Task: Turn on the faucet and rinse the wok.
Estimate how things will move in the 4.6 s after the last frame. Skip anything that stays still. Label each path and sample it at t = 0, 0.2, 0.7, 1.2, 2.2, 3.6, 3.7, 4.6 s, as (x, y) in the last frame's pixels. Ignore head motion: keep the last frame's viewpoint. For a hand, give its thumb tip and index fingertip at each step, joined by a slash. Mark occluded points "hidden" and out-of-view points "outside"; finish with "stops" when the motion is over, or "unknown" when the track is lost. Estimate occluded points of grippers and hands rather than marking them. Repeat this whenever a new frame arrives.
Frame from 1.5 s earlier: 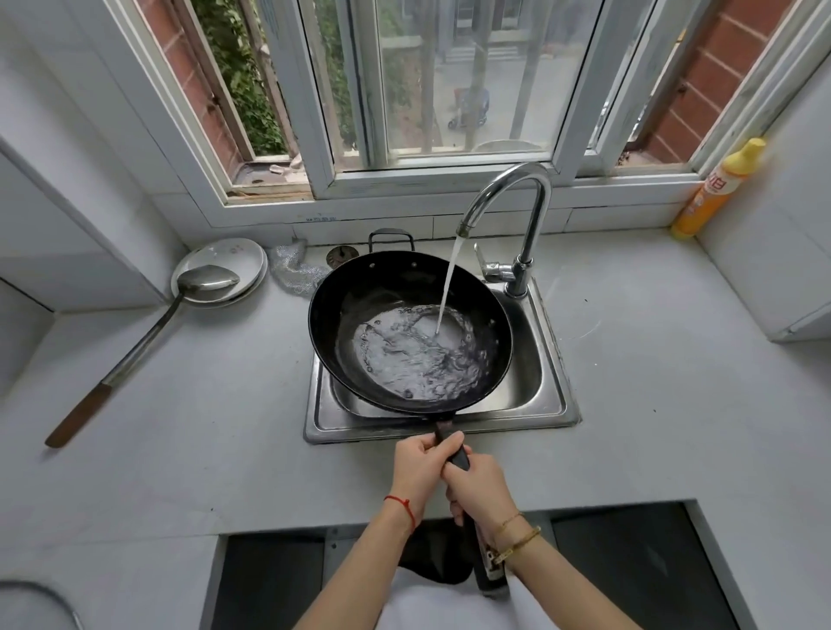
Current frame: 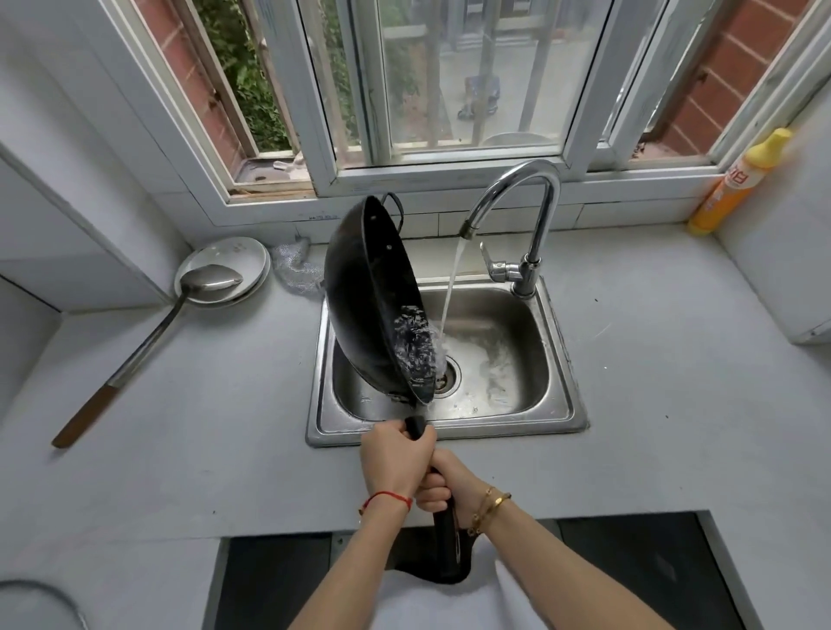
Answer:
black wok: (378, 301) (379, 304) (382, 306) (384, 311) (418, 323) (443, 310) (442, 314) (452, 325)
left hand: (429, 425)/(415, 452) (422, 426)/(413, 454) (427, 427)/(441, 428) (443, 436)/(453, 438) (461, 433)/(455, 433) (475, 418)/(469, 420) (473, 423)/(467, 422) (476, 436)/(474, 437)
right hand: (411, 461)/(434, 475) (402, 455)/(430, 478) (405, 462)/(438, 475) (435, 467)/(442, 486) (434, 472)/(452, 485) (443, 454)/(467, 471) (442, 459)/(468, 475) (451, 476)/(473, 491)

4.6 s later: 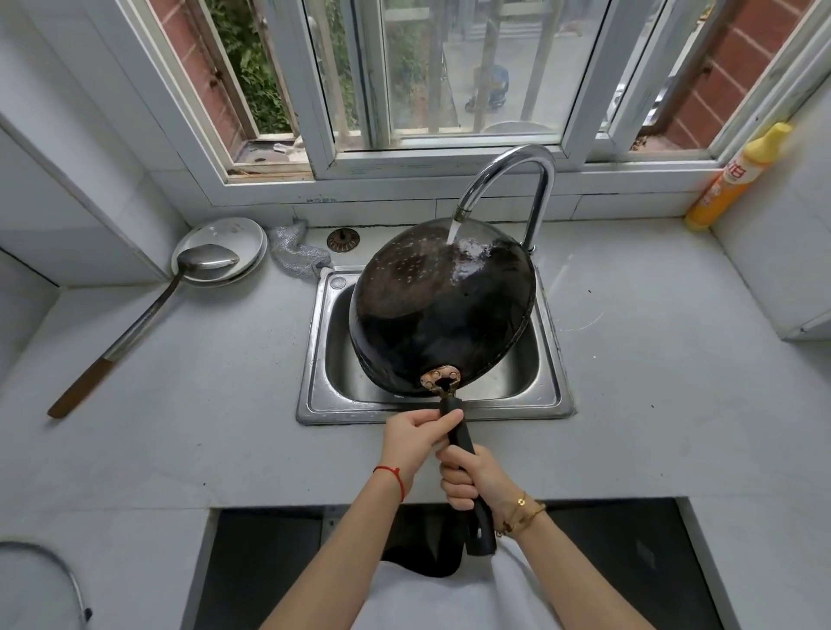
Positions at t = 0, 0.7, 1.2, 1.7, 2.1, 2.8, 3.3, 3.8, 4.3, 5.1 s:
black wok: (441, 307) (420, 278) (425, 293) (447, 309) (441, 296) (428, 314) (439, 295) (417, 310) (440, 308) (390, 298)
left hand: (461, 416)/(459, 417) (441, 383)/(443, 384) (449, 399)/(448, 398) (469, 421)/(468, 419) (463, 405)/(461, 404) (456, 428)/(456, 426) (460, 400)/(459, 398) (446, 417)/(443, 414) (466, 416)/(463, 415) (427, 411)/(438, 416)
right hand: (435, 454)/(455, 467) (419, 423)/(441, 431) (426, 441)/(451, 446) (443, 461)/(463, 470) (438, 444)/(458, 457) (432, 467)/(452, 477) (433, 440)/(455, 450) (422, 458)/(444, 467) (442, 456)/(465, 465) (415, 447)/(428, 456)

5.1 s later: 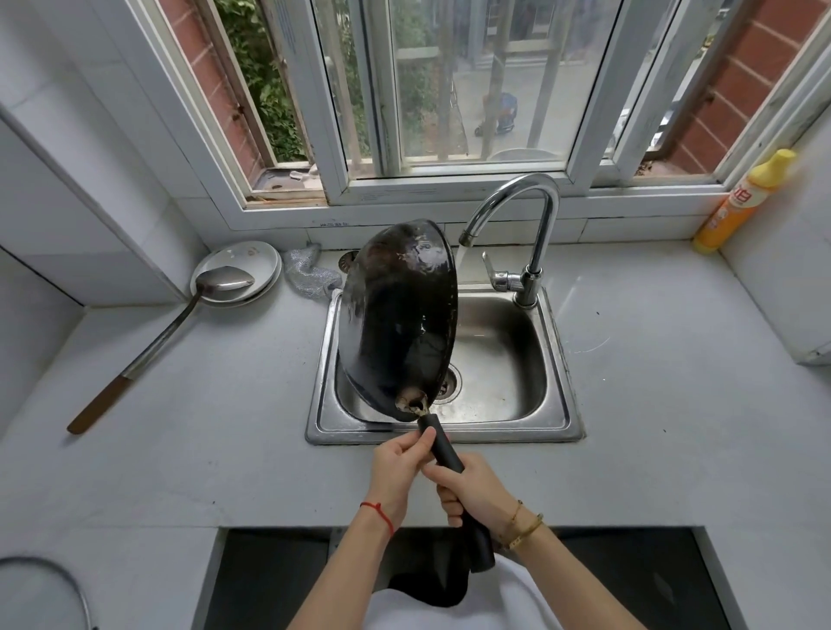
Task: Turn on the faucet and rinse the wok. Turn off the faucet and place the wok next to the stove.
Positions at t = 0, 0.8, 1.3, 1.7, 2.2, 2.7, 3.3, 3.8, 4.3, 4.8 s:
black wok: (399, 320) (425, 304) (427, 323) (420, 332) (418, 341) stops
left hand: (434, 432)/(446, 437) (479, 430)/(475, 421) (465, 441)/(471, 439) (452, 453)/(454, 449) (441, 468)/(442, 465) (443, 468)/(436, 468) stops
right hand: (422, 469)/(435, 478) (445, 448)/(444, 450) (442, 464)/(444, 465) (430, 471)/(440, 475) (421, 477)/(430, 486) (498, 326)/(482, 325) (483, 270)/(471, 265) (492, 270)/(491, 263) (496, 321)/(485, 323) (440, 460)/(454, 478)

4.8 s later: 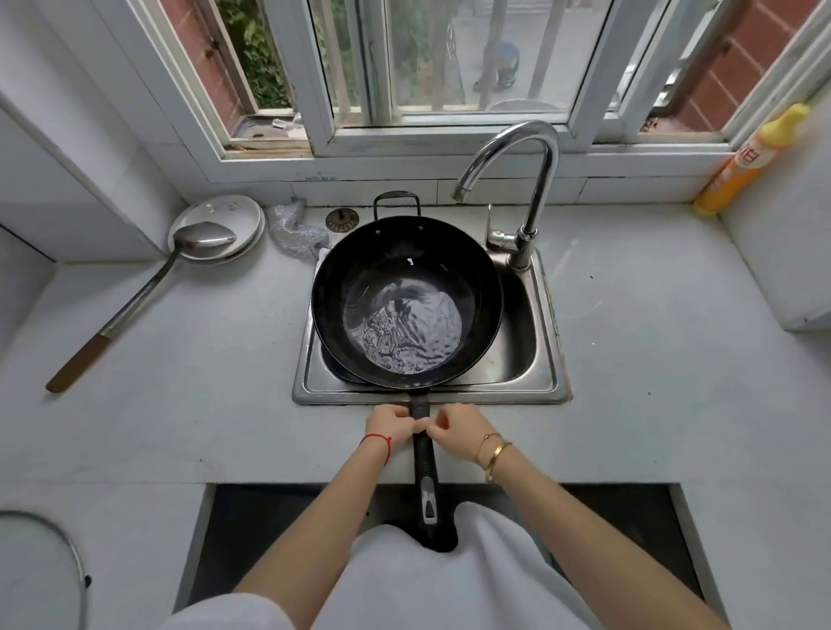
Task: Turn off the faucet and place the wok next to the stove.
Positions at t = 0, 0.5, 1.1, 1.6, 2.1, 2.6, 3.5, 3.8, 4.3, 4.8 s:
black wok: (406, 303) (405, 303) (407, 309) (407, 308) (393, 293) (390, 280) (373, 239) (380, 234) (391, 233) (381, 236)
left hand: (432, 427)/(423, 428) (429, 427)/(425, 423) (441, 414)/(447, 417) (448, 415)/(455, 414) (449, 405)/(453, 407) (433, 401)/(428, 415) (397, 375)/(395, 393) (396, 377)/(395, 395) (395, 384)/(389, 402) (391, 382)/(390, 396)
right hand: (427, 421)/(440, 438) (404, 442)/(406, 457) (419, 438)/(420, 453) (429, 441)/(430, 460) (426, 441)/(430, 457) (407, 435)/(420, 444) (368, 401)/(399, 437) (365, 411)/(396, 444) (359, 418)/(392, 454) (359, 421)/(390, 455)

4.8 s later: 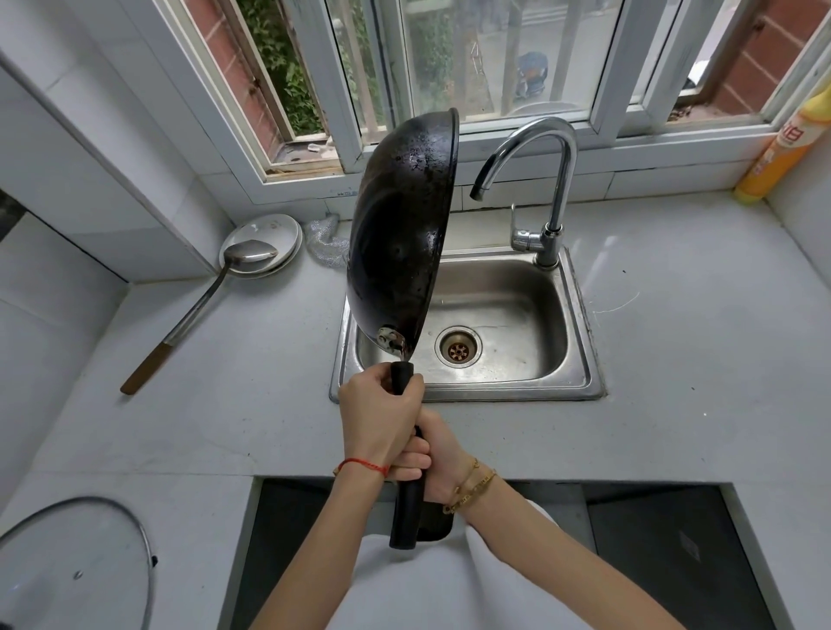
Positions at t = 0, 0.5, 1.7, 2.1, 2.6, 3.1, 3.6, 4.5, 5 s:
black wok: (401, 234) (402, 232) (395, 235) (358, 204) (340, 253) (289, 237) (379, 254) outside outside
left hand: (416, 370)/(416, 384) (419, 369)/(420, 380) (425, 372)/(426, 388) (426, 360)/(432, 379) (416, 390)/(429, 378) (377, 419)/(393, 417) (428, 508)/(455, 485) outside outside
right hand: (386, 407)/(416, 437) (389, 409)/(422, 439) (398, 405)/(435, 433) (397, 408)/(424, 423) (401, 436)/(403, 444) (346, 458)/(346, 468) (389, 528)/(386, 548) outside outside

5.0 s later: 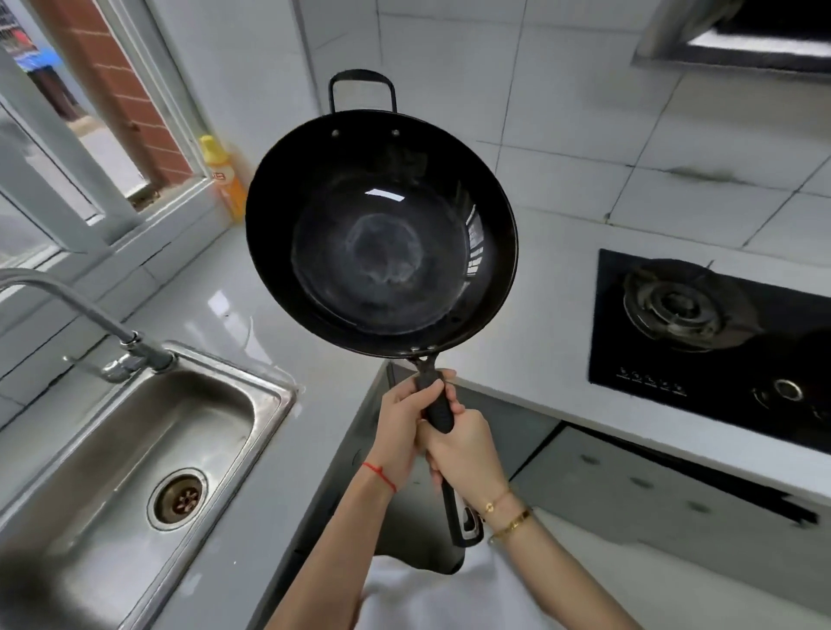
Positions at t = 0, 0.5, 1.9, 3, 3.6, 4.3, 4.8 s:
black wok: (382, 234) (492, 243) outside outside outside outside outside
left hand: (443, 385)/(457, 378) (505, 415)/(520, 414) outside outside outside outside outside
right hand: (418, 419)/(422, 442) (469, 440)/(470, 462) outside outside outside outside outside

